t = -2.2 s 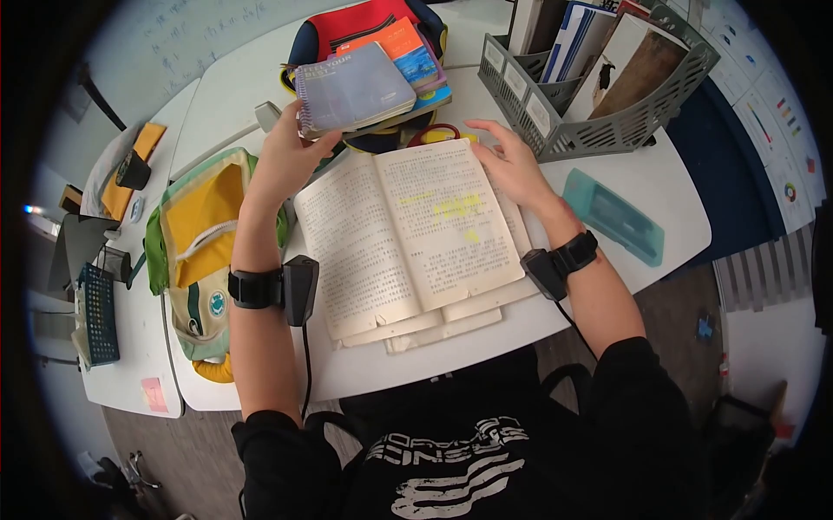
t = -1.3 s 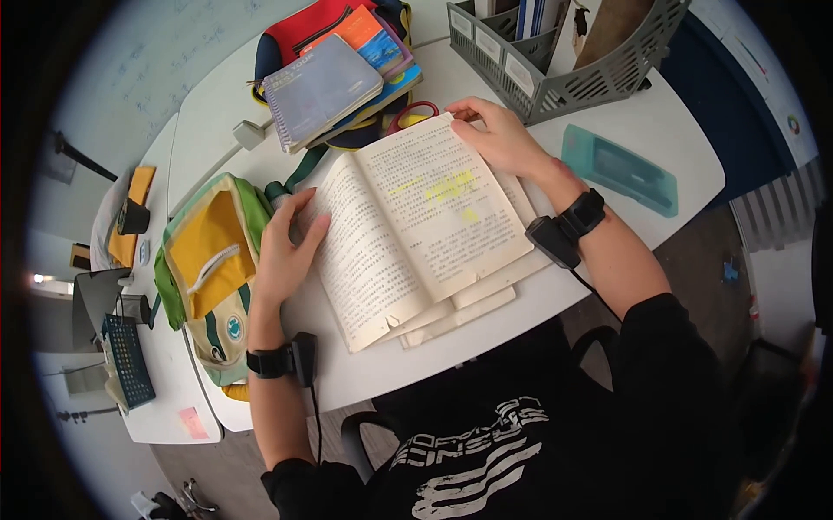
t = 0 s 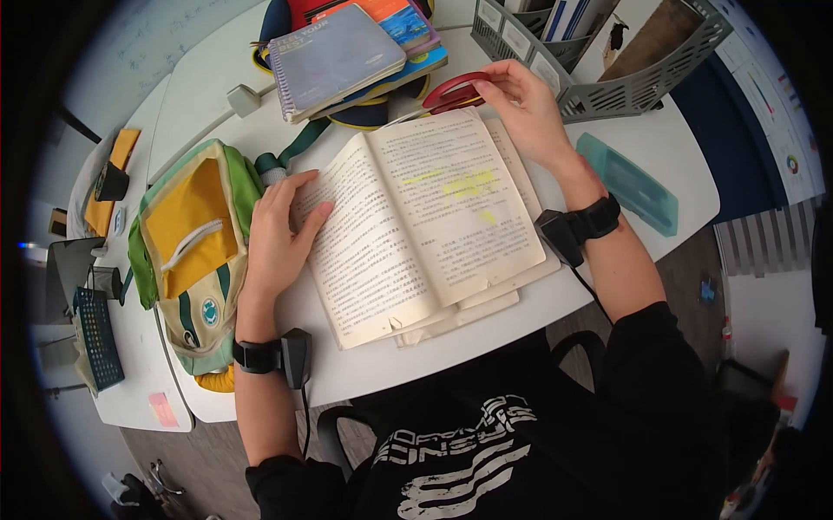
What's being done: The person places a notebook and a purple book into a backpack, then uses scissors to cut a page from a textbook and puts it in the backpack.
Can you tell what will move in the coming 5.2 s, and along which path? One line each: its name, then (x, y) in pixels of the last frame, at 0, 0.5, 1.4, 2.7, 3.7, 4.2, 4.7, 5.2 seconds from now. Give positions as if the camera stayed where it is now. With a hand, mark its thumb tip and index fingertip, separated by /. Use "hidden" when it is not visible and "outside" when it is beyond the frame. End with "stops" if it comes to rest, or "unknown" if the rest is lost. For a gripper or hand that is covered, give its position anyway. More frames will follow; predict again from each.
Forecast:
red-handled scissors: (432, 105) (455, 73) (487, 54) (330, 204) (252, 217) (250, 215) (254, 215) (320, 249)
yellow highlighter: (445, 108) (445, 108) (445, 108) (445, 108) (439, 110) (451, 106) (463, 57) (353, 227)
left hand: (328, 206)/(313, 177) (328, 205)/(313, 177) (327, 206)/(312, 176) (338, 224)/(333, 163) (236, 203)/(247, 182) (233, 202)/(244, 185) (241, 199)/(250, 184) (361, 253)/(345, 210)
right hand: (479, 83)/(479, 76) (516, 60)/(515, 59) (522, 60)/(506, 54) (414, 254)/(393, 236) (479, 111)/(468, 98) (480, 109)/(480, 97) (498, 72)/(504, 60) (405, 230)/(411, 205)

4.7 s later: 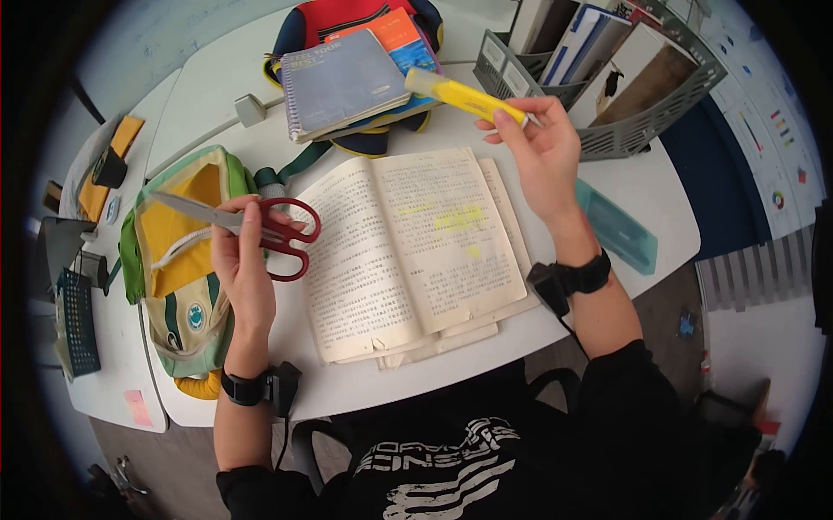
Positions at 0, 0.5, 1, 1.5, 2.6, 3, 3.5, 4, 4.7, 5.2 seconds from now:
red-handled scissors: (254, 229) (317, 270) (299, 292) (267, 240) (337, 252) (339, 268) (304, 270) (395, 360) (192, 297) (182, 275)
yellow highlighter: (466, 97) (346, 251) (347, 284) (333, 282) (354, 275) (351, 289) (306, 290) (292, 295) hidden hidden
left hand: (244, 211)/(252, 198) (355, 277)/(342, 235) (366, 314)/(341, 259) (344, 294)/(334, 252) (252, 279)/(245, 256) (324, 346)/(321, 291) (416, 340)/(428, 262) (398, 340)/(415, 266) (177, 321)/(188, 264) (174, 291)/(183, 251)
right hand: (497, 117)/(504, 105) (398, 260)/(406, 237) (381, 328)/(362, 258) (376, 339)/(359, 295) (387, 314)/(371, 275) (386, 324)/(370, 286) (398, 330)/(390, 310) (408, 331)/(378, 318) (406, 330)/(385, 320) (399, 336)/(386, 321)

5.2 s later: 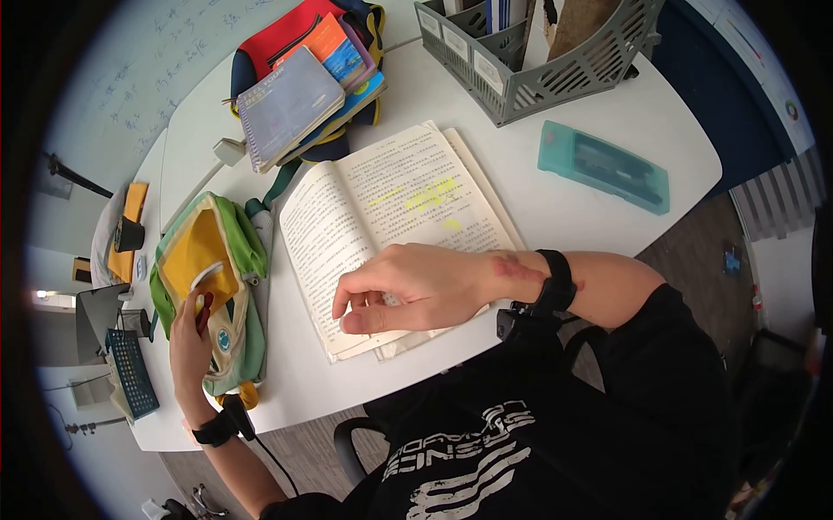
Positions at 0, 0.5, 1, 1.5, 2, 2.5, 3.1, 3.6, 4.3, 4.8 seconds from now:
red-handled scissors: (203, 309) (203, 291) (198, 276) (215, 275) (207, 273) (214, 281) (210, 284) stops
left hand: (199, 324)/(199, 289) (198, 303)/(186, 279) (199, 278)/(182, 267) (216, 274)/(207, 269) (209, 270)/(204, 274) (216, 289)/(207, 272) (199, 324)/(186, 296) stops
right hand: (348, 331)/(355, 317) (346, 331)/(360, 314) (353, 335)/(362, 310) (360, 328)/(360, 303) (359, 313)/(359, 294) (355, 301)/(356, 288) (367, 189)/(358, 193) (438, 67)/(422, 83) (427, 79)/(419, 94) (425, 82)/(418, 95)

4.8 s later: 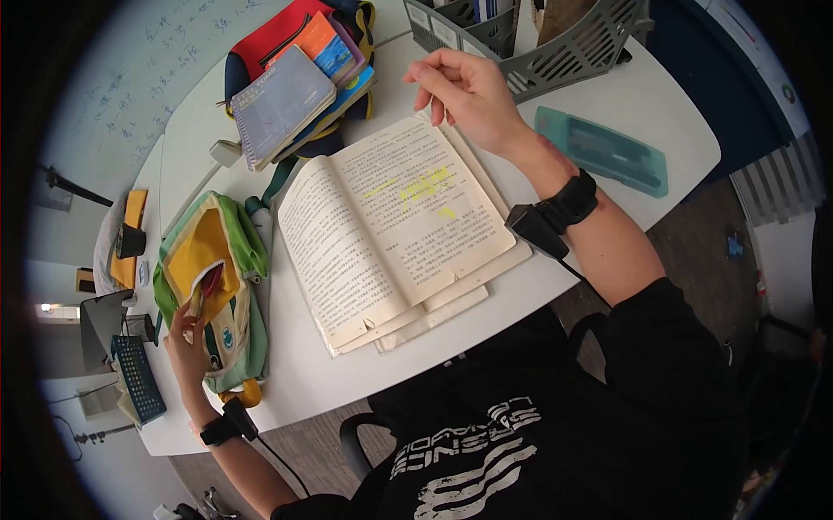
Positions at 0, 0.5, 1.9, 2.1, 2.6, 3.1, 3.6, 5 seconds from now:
left hand: (197, 322)/(188, 304) (201, 311)/(198, 304) (219, 304)/(198, 289) (217, 305)/(199, 298) (212, 306)/(203, 319) (199, 302)/(194, 307) (205, 303)/(199, 305) (200, 302)/(192, 296)
right hand: (413, 72)/(408, 86) (412, 75)/(407, 88) (402, 89)/(405, 97) (403, 88)/(407, 98) (403, 90)/(407, 99) stops

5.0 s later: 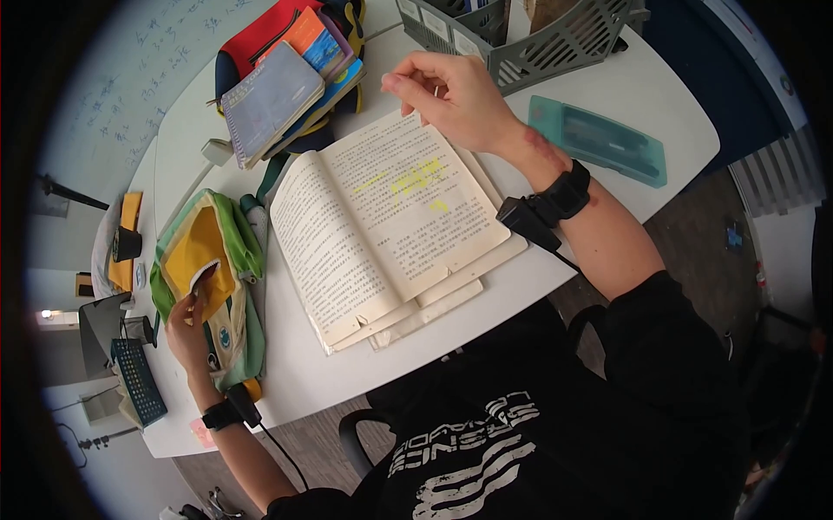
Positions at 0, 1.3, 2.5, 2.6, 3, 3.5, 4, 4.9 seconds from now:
red-handled scissors: (199, 287) (200, 292) (195, 289) (194, 290) (191, 296) (197, 295) (189, 300) (189, 308)
left hand: (197, 303)/(189, 297) (203, 304)/(190, 293) (196, 301)/(189, 290) (192, 302)/(185, 294) (188, 304)/(175, 317) (191, 316)/(185, 321) (180, 327)/(176, 336) (156, 341)/(161, 334)

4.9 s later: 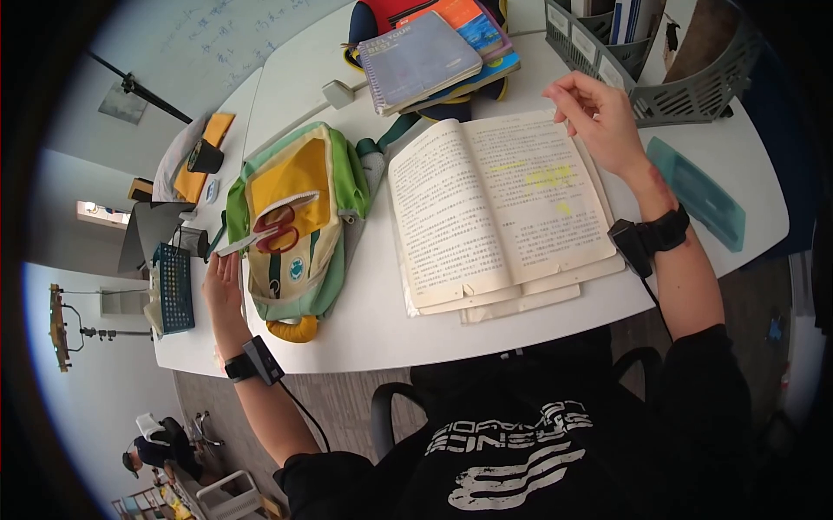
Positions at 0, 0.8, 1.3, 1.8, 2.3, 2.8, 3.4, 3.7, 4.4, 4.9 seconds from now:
red-handled scissors: (260, 234) (313, 237) (296, 232) (294, 222) (296, 202) (302, 198) (299, 204) (297, 206) (290, 206) (297, 195)
left hand: (214, 254)/(221, 250) (304, 232)/(305, 237) (286, 226)/(294, 234) (279, 216)/(286, 226) (287, 206)/(289, 203) (320, 219)/(289, 201) (318, 215)/(292, 205) (320, 217)/(293, 201) (308, 210)/(275, 210) (316, 204)/(281, 181)

